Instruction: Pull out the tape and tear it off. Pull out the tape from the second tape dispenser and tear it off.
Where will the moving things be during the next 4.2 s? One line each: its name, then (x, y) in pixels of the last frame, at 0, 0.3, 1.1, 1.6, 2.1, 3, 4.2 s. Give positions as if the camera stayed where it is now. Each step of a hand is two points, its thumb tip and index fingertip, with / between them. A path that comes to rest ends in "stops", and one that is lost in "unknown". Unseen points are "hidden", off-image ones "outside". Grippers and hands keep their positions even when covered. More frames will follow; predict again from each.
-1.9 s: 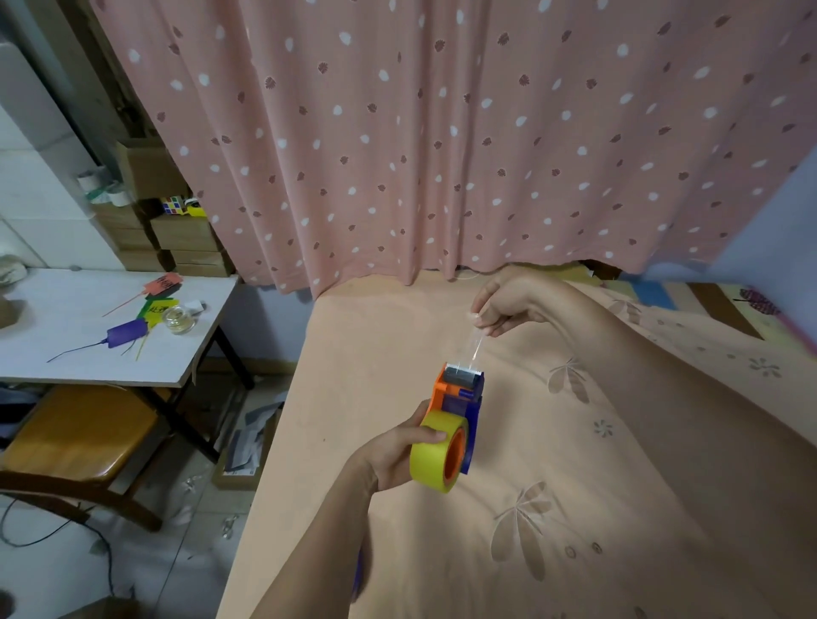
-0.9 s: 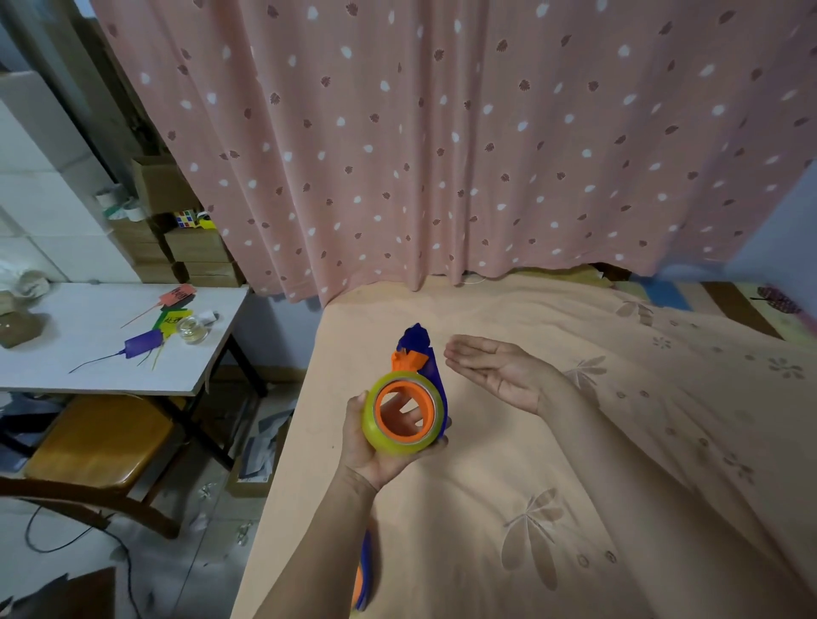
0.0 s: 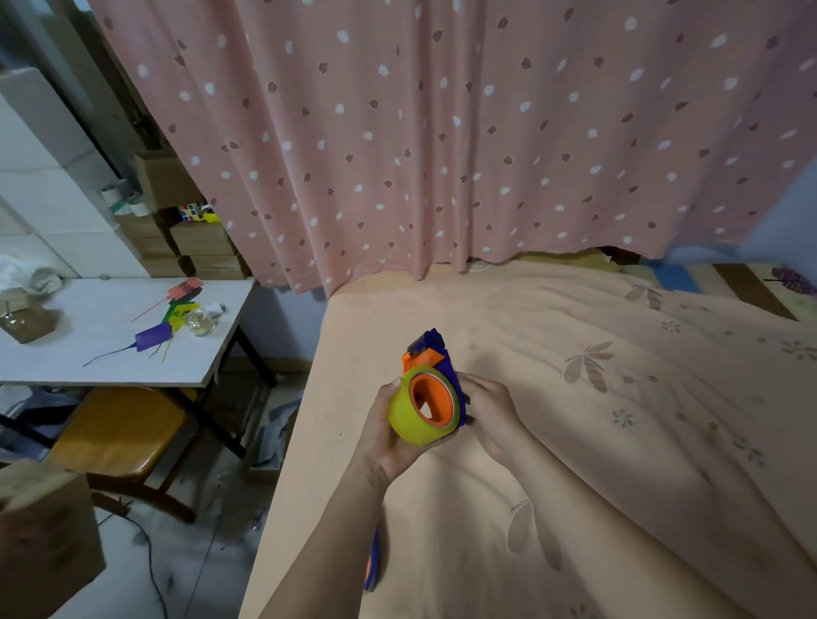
orange and blue tape dispenser with yellow roll: (428, 393) (447, 428) (468, 505) (470, 521) (464, 519) (468, 522) (464, 528)
left hand: (416, 380)/(439, 377) (442, 417)/(457, 419) (480, 498)/(482, 501) (479, 509)/(474, 522) (475, 513)/(470, 520) (475, 520)/(467, 523) (330, 498)/(333, 512)
right hand: (453, 376)/(438, 383) (459, 425)/(449, 421) (510, 530)/(502, 524) (480, 535)/(472, 529) (467, 514)/(462, 519) (474, 508)/(467, 509) (390, 497)/(401, 504)

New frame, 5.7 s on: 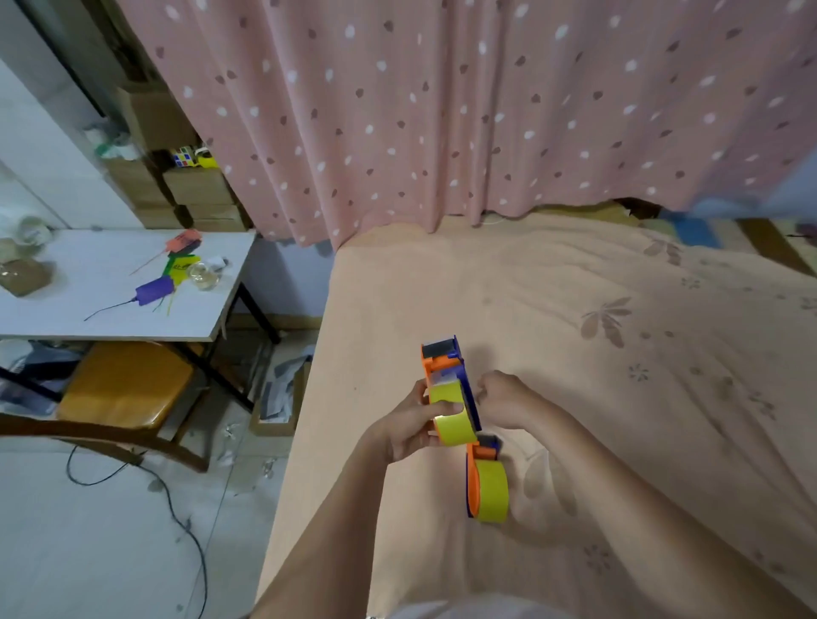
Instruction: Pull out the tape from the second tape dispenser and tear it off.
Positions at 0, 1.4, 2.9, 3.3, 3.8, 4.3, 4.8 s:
orange and blue tape dispenser with yellow roll: (449, 394) (469, 377) (480, 366) (481, 366) (475, 366) (473, 366) (468, 346)
left hand: (464, 412)/(451, 387) (492, 392)/(464, 367) (502, 408)/(483, 358) (496, 410)/(483, 360) (484, 394)/(483, 360) (477, 387)/(490, 366) (462, 357)/(482, 341)
right hand: (478, 400)/(478, 408) (471, 358)/(471, 361) (492, 294)/(493, 295) (481, 286)/(484, 287) (498, 283)/(499, 284) (509, 313)/(507, 296) (492, 288)/(476, 302)

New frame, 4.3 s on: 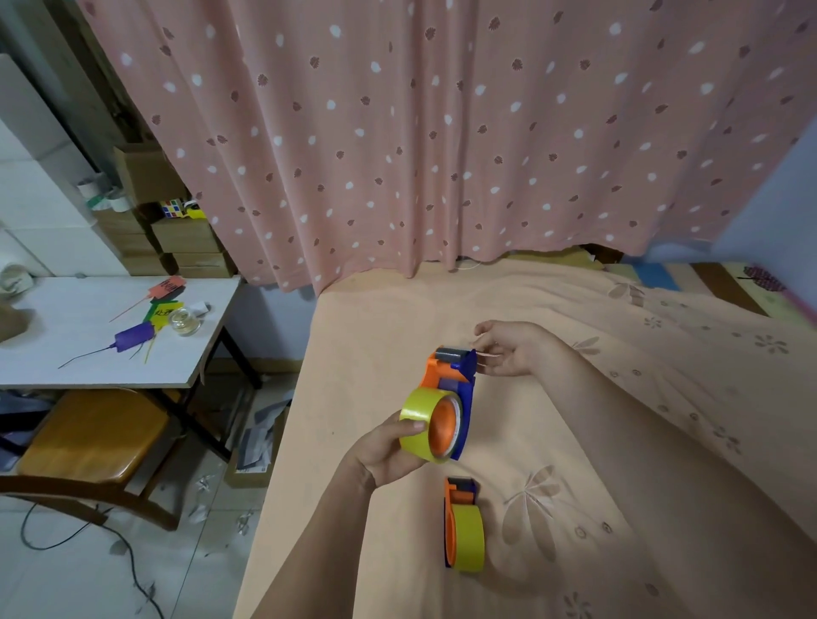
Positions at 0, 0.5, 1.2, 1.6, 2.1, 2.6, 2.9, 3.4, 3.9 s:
orange and blue tape dispenser with yellow roll: (439, 407) (432, 388) (429, 400) (426, 394) (402, 442) (396, 520) (398, 525) (406, 514) (412, 515)
left hand: (441, 427)/(456, 407) (425, 399)/(448, 383) (439, 422)/(436, 397) (437, 417)/(434, 389) (414, 456)/(414, 433) (407, 520)/(398, 511) (412, 524)/(404, 516) (419, 517)/(413, 509) (424, 518)/(419, 517)
right hand: (475, 355)/(472, 338) (457, 332)/(444, 344) (481, 348)/(450, 329) (456, 340)/(439, 360) (403, 407)/(394, 424) (376, 495)/(383, 499) (384, 502)/(387, 512) (406, 490)/(405, 499) (411, 496)/(422, 505)

